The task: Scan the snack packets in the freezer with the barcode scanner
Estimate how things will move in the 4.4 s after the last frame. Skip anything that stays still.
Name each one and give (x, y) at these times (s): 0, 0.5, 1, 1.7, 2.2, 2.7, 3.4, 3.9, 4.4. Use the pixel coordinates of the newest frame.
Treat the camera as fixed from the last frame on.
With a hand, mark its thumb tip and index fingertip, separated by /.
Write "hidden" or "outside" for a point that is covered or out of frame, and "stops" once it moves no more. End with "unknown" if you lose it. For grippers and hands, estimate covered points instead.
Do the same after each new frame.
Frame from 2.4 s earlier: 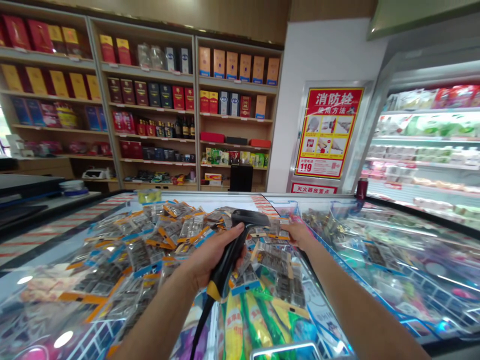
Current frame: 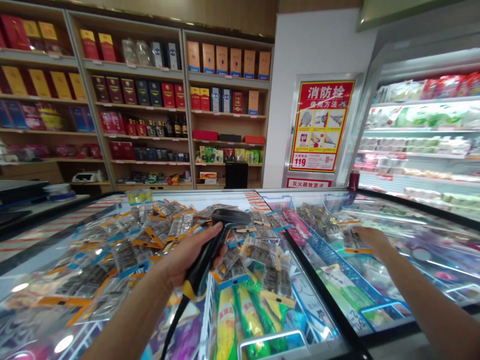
black and yellow barcode scanner: (213, 245) (197, 259) (206, 266) (230, 261) (229, 265) (231, 265) stops
left hand: (222, 227)/(226, 241) (210, 238)/(216, 252) (218, 244)/(223, 260) (241, 240)/(247, 257) (241, 246)/(243, 265) (244, 246)/(247, 265) (247, 244)/(250, 262) stops

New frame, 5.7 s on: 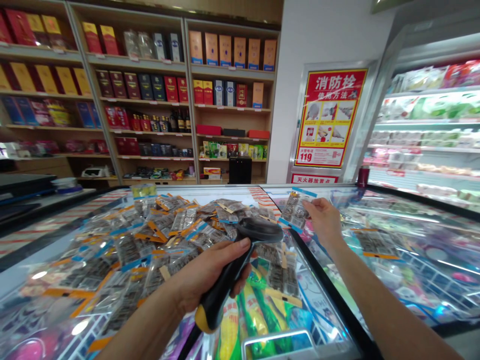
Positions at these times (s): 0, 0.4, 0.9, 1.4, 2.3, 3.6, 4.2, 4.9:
black and yellow barcode scanner: (236, 263) (227, 271) (234, 226) (247, 236) (249, 233) (250, 246) (250, 245) (253, 252)
clear snack packet with blue trim: (297, 210) (306, 210) (310, 209) (321, 205) (316, 204) stops
left hand: (251, 240)/(254, 260) (242, 251)/(246, 268) (249, 215)/(246, 234) (262, 225)/(259, 240) (260, 219)/(258, 236) (264, 225)/(261, 252) (262, 223)/(262, 247) (266, 227)/(267, 251)
right hand: (304, 201)/(308, 206) (313, 202)/(318, 207) (318, 201)/(323, 205) (329, 198)/(335, 203) (324, 197)/(327, 202) (324, 200)/(329, 205) stops

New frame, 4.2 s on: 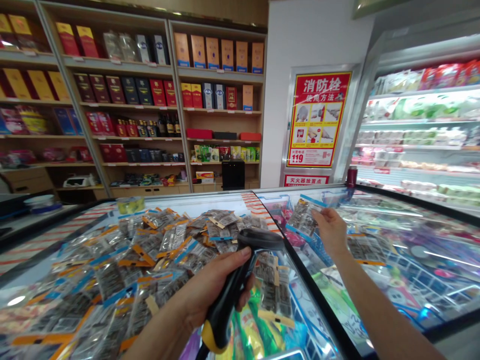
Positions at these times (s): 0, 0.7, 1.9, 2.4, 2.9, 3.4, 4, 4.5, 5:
black and yellow barcode scanner: (239, 274) (242, 282) (241, 278) (238, 277) (237, 276) (230, 268) (227, 267) (235, 276) (234, 275)
clear snack packet with blue trim: (305, 217) (303, 218) (302, 219) (296, 222) (295, 222) (302, 227) (286, 231) (296, 226) (297, 225)
left hand: (251, 249)/(252, 275) (255, 253)/(257, 279) (256, 257)/(253, 274) (254, 256)/(250, 274) (253, 255)/(249, 275) (246, 248)/(243, 267) (243, 248)/(239, 273) (252, 259)/(249, 276) (252, 261)/(249, 276)
right hand: (312, 211)/(317, 216) (311, 212)/(316, 216) (310, 212)/(317, 217) (303, 215)/(308, 218) (302, 216)/(306, 218) (308, 219)/(308, 221) (284, 233)/(284, 237) (304, 218)/(302, 217) (304, 216)/(300, 216)

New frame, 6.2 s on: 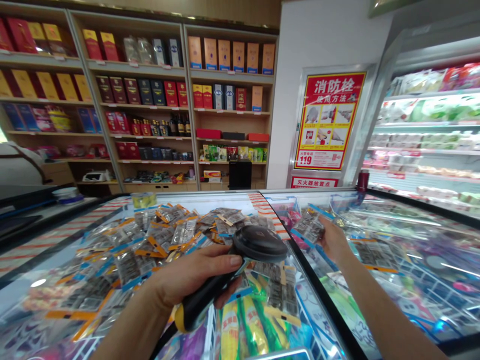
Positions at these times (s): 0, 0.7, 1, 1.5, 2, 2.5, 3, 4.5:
black and yellow barcode scanner: (229, 268) (222, 260) (201, 257) (199, 259) (200, 262) (200, 263) (214, 276) (196, 257)
clear snack packet with blue trim: (311, 227) (349, 241) (363, 247) (361, 250) (359, 255) (359, 255) (359, 255) hidden
clear snack packet with tan trim: hidden hidden hidden (260, 267) (260, 267) (270, 235) (281, 222) hidden
left hand: (243, 261)/(245, 273) (237, 248)/(233, 266) (216, 241)/(215, 263) (211, 243)/(213, 264) (214, 246)/(212, 265) (213, 247)/(212, 266) (230, 257)/(228, 280) (209, 239)/(209, 256)

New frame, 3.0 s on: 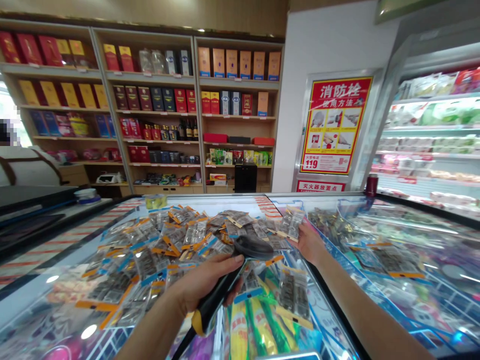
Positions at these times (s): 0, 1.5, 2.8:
black and yellow barcode scanner: (229, 273) (211, 255) (223, 262)
clear snack packet with tan trim: (291, 224) hidden (348, 252)
left hand: (244, 256)/(242, 278) (223, 239)/(222, 255) (234, 243)/(235, 264)
right hand: (298, 224)/(296, 220) (322, 241)/(321, 242) unknown

